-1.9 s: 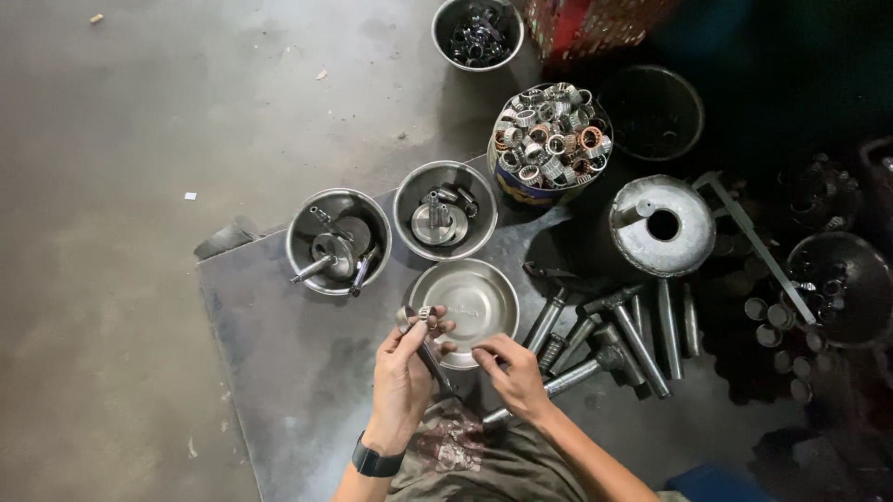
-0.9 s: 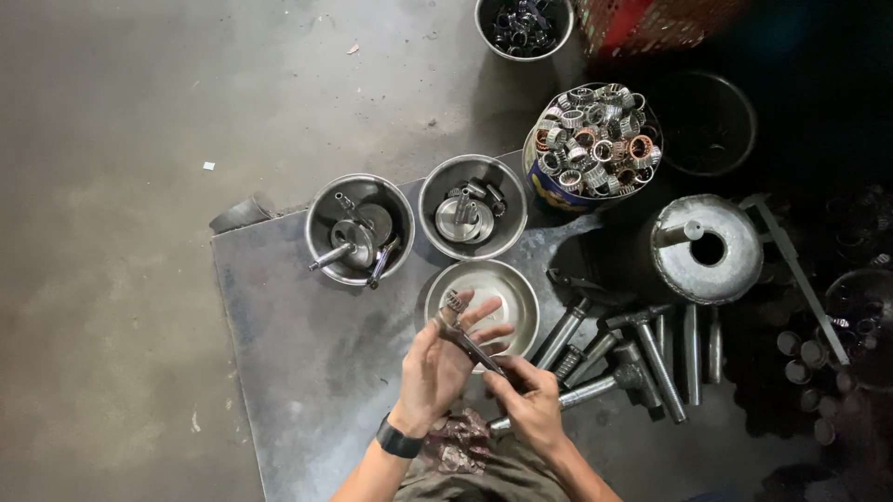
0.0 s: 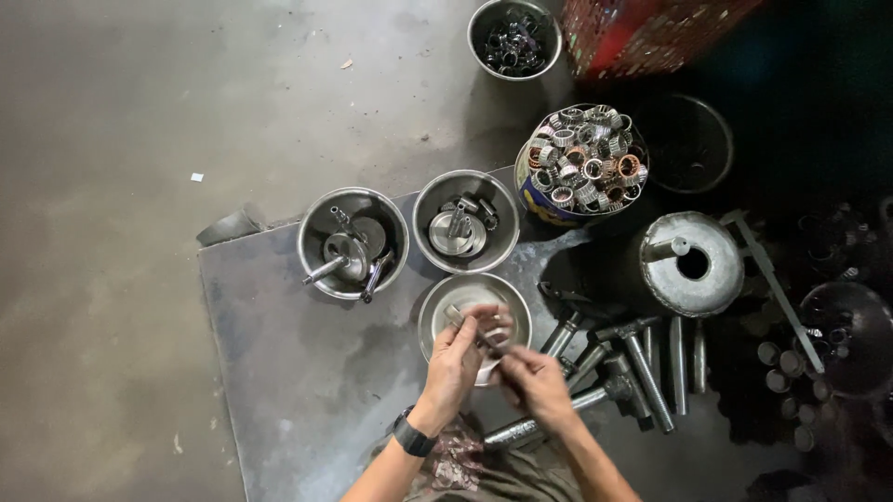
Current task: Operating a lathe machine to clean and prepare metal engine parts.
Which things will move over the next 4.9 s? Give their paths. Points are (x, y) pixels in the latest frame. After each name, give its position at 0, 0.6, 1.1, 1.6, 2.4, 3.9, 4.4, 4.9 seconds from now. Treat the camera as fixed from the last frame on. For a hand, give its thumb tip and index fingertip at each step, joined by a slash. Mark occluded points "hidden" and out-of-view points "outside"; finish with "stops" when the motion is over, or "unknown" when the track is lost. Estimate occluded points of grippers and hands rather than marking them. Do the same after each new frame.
steel connecting rod: (483, 339) (512, 240) (497, 230) stops
silver needle bearing cage: hidden hidden hidden (391, 342) hidden (392, 339) (404, 336) (417, 334)
dark metal cylinder: hidden hidden hidden (828, 397) (721, 399) (442, 316) (444, 312) (453, 312)
left hand: (469, 319)/(493, 308) (454, 330)/(473, 327) (443, 310)/(449, 336) (399, 315)/(405, 333) (532, 400)/(526, 329) (395, 339)/(398, 323) (395, 338)/(404, 343) (396, 341)/(406, 345)
right hand: (502, 362)/(492, 378) (521, 245)/(543, 228) (779, 339)/(780, 330) (788, 394)/(795, 397) (698, 386)/(708, 390) (465, 333)/(449, 302) (467, 330)/(456, 298) (470, 333)/(460, 303)

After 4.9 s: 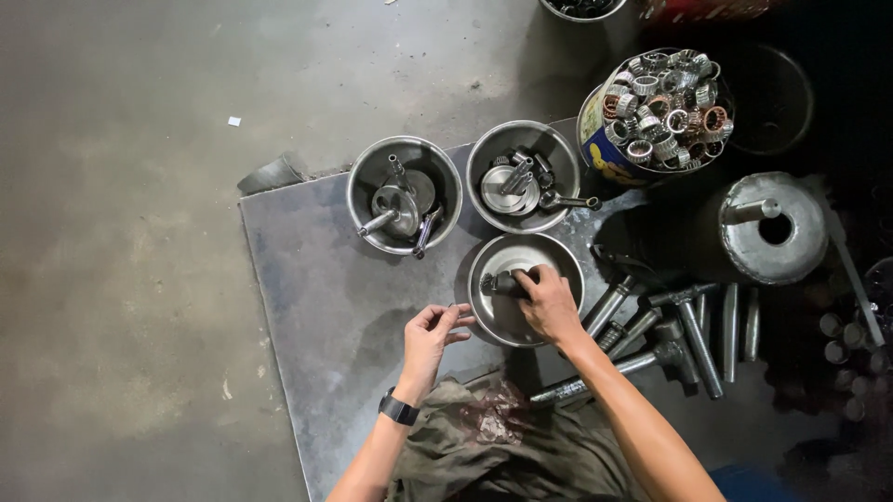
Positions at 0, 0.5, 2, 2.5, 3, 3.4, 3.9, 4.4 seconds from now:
dark metal cylinder: (512, 282) (549, 296) outside outside outside outside outside hidden
dark metal cylinder: hidden hidden (844, 391) (844, 391) (822, 380) (845, 388) (850, 392) (612, 268)
left hand: (452, 307)/(461, 312) (489, 316)/(490, 306) (596, 350)/(610, 310) (601, 353)/(612, 311) (595, 354)/(605, 314) (596, 355)/(604, 316) (605, 354)/(612, 320) (574, 359)/(574, 326)
right hand: (522, 304)/(514, 272) (533, 304)/(542, 271) outside (869, 385)/outside (824, 382)/(832, 385) (833, 386)/(839, 381) (829, 393)/(834, 390) (610, 288)/(614, 265)

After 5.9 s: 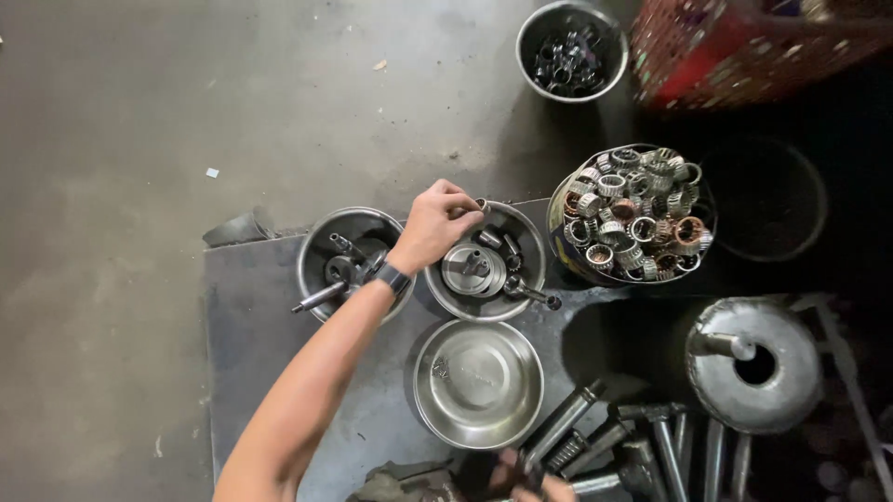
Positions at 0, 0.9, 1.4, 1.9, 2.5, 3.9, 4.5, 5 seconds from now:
steel connecting rod: (532, 293) (531, 262) (536, 267) stops
silver needle bearing cage: (480, 206) (514, 242) (515, 248) (510, 248) (513, 248) (522, 245) stops
left hand: (478, 215)/(477, 208) (505, 245)/(516, 230) (504, 240)/(523, 239) (499, 244)/(518, 240) (506, 244)/(516, 246) (512, 243)/(525, 241) stops
right hand: outside/(518, 472) (531, 279)/(540, 273) (534, 286)/(532, 271) (529, 286)/(529, 277) (533, 284)/(540, 286) (537, 284)/(540, 280) (535, 285)/(541, 283) (538, 285)/(547, 283)

